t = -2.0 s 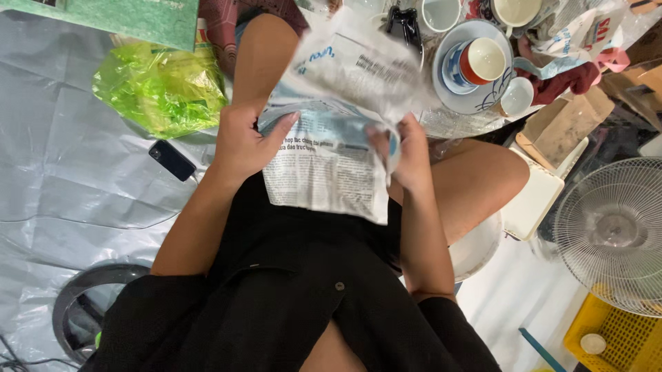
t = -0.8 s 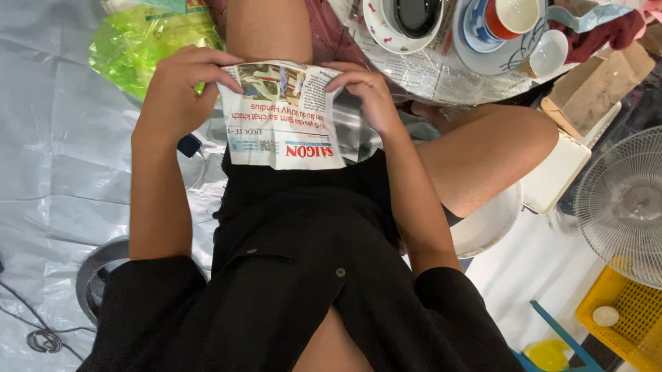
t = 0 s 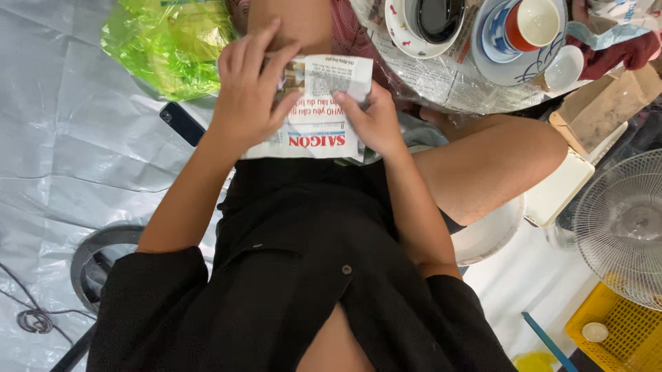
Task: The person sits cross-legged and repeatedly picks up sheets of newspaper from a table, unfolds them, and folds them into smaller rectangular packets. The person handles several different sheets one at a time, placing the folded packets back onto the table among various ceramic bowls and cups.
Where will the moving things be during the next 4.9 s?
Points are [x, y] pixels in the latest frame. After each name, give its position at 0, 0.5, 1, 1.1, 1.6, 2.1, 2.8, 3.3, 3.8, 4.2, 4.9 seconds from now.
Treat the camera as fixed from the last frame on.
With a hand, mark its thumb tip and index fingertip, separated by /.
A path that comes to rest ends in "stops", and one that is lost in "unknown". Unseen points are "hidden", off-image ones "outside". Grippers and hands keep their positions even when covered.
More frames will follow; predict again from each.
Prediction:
newspaper sheet with blue banner: [308, 109] [312, 116] [310, 162] [320, 162] [340, 151] [353, 147] [366, 83] [353, 108] [321, 159] [314, 165] [316, 189]
left hand: [305, 103]/[295, 50] [291, 99]/[280, 103] [314, 133]/[299, 129] [307, 134]/[291, 128] [297, 117]/[282, 76] [307, 148]/[303, 135] [333, 88]/[335, 79] [297, 87]/[310, 95] [238, 184]/[267, 117] [276, 149]/[272, 128] [259, 159]/[267, 138]
right hand: [335, 99]/[334, 87] [362, 103]/[365, 82] [333, 125]/[337, 110] [345, 124]/[350, 111] [372, 127]/[380, 116] [375, 139]/[388, 103] [383, 103]/[387, 88] [419, 90]/[404, 76] [376, 113]/[409, 69] [335, 146]/[338, 101] [370, 161]/[362, 150]

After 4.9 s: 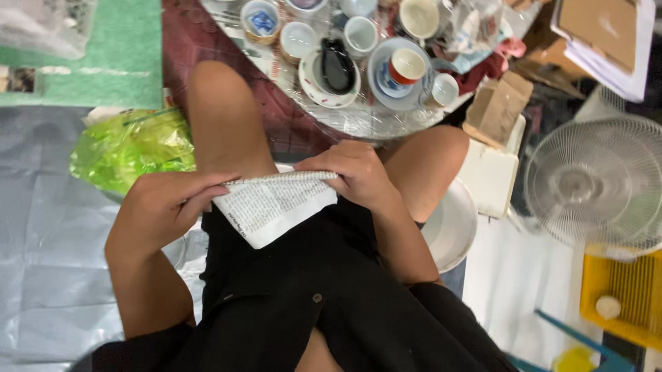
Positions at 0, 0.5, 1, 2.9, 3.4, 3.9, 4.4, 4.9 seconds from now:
newspaper sheet with blue banner: [274, 205] [305, 181] [293, 160] outside hidden hidden hidden hidden
left hand: [225, 190]/[228, 173] [288, 174]/[289, 163] [270, 164]/[271, 158] outside unknown
right hand: [312, 176]/[302, 168] [317, 183]/[313, 151] [312, 161]/[313, 145] [265, 184]/[248, 160] [250, 187]/[233, 162] [280, 183]/[269, 158] [382, 105]/[386, 83] [456, 83]/[467, 63]

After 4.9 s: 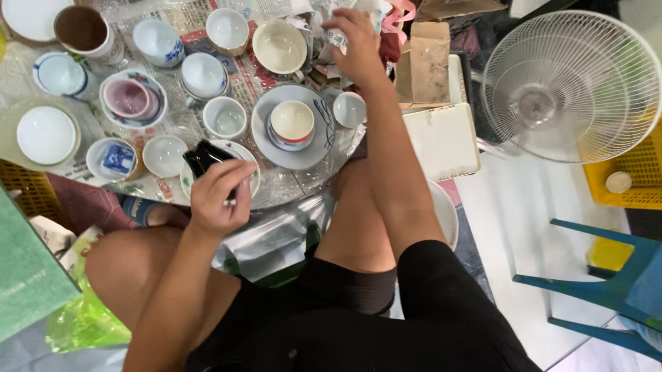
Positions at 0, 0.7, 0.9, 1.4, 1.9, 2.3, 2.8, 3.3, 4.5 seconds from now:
crumpled newspaper wrapping sheet: [346, 33] [336, 8] outside outside [120, 144] [55, 201] [125, 184] [150, 124] [131, 270]
small pale ceramic saucer: hidden hidden hidden hidden [165, 129] [150, 146] [185, 155] [279, 23] [228, 38]
left hand: [246, 176]/[251, 167] [266, 204]/[271, 193] [267, 204]/[271, 191] [258, 198]/[260, 185] [120, 154]/[138, 127] [109, 172]/[138, 142] [156, 170]/[173, 143] [130, 171]/[131, 142] [188, 172]/[174, 143]
right hand: [332, 46]/[328, 21] [337, 49]/[336, 31] [334, 40]/[336, 19] outside [204, 179]/[186, 166] [210, 159]/[194, 133] [209, 140]/[221, 140] [306, 20]/[314, 30] [234, 170]/[200, 128]

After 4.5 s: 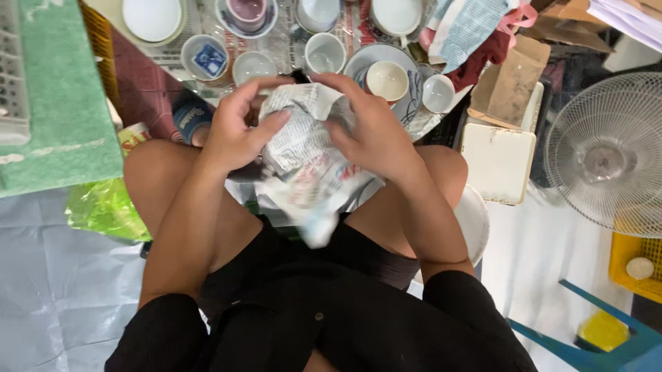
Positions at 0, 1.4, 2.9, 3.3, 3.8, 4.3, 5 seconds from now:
crumpled newspaper wrapping sheet: [308, 155] [286, 164] [290, 153] [289, 205] [289, 190] [301, 228] [280, 270]
left hand: [285, 113]/[282, 83] [215, 88]/[218, 87] [223, 118]/[229, 102] [259, 215]/[257, 166] [268, 178]/[262, 167] [264, 225]/[256, 213] [275, 260]/[269, 225]
right hand: [328, 127]/[322, 77] [333, 91]/[335, 92] [371, 116]/[341, 116] [362, 159]/[327, 175] [313, 184]/[315, 116] [357, 200]/[365, 181] [290, 249]/[286, 235]

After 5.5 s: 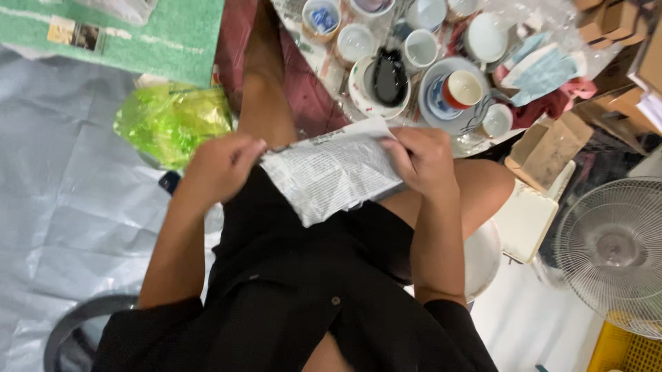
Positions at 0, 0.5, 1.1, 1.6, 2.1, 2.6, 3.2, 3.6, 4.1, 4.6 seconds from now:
crumpled newspaper wrapping sheet: [331, 170] [332, 172] [324, 176] [324, 173] [324, 173] [307, 166] [318, 173] [317, 178] [307, 140] [318, 167]
left hand: [263, 149]/[262, 149] [309, 155]/[310, 140] [314, 152]/[306, 148] [302, 157]/[296, 142] [275, 155]/[265, 152] [254, 134]/[241, 127] [286, 161]/[275, 160] [312, 168]/[310, 161] [293, 150]/[289, 140] [267, 151]/[278, 152]
right hand: [382, 144]/[388, 142] [350, 147]/[356, 151] [363, 132]/[361, 129] [347, 142]/[346, 138] [363, 129]/[362, 126] [341, 140]/[341, 135] [346, 140]/[349, 132] [343, 162]/[345, 135] [340, 142]/[345, 123] [347, 140]/[343, 141]

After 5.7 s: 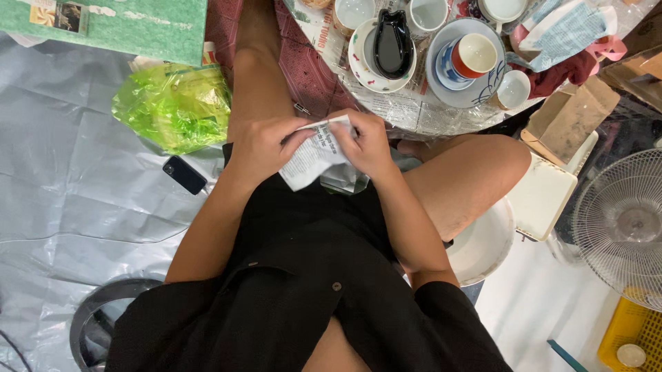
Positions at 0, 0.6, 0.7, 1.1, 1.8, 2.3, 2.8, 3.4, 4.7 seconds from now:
crumpled newspaper wrapping sheet: [316, 152] [319, 159] [321, 167] [321, 132] [313, 150] [309, 134] [310, 134] [309, 141] hidden
left hand: [312, 133]/[309, 125] [286, 155]/[289, 148] [296, 166]/[299, 147] [305, 139]/[305, 129] [278, 144]/[294, 142] [290, 128]/[292, 117] [296, 131]/[294, 124] [279, 135]/[292, 137] unknown
right hand: [329, 126]/[326, 115] [340, 125]/[334, 121] [331, 135]/[326, 129] [332, 131]/[343, 106] [324, 140]/[320, 121] [331, 117]/[328, 111] [317, 136]/[319, 111] [324, 136]/[312, 120] [275, 184]/[261, 167]

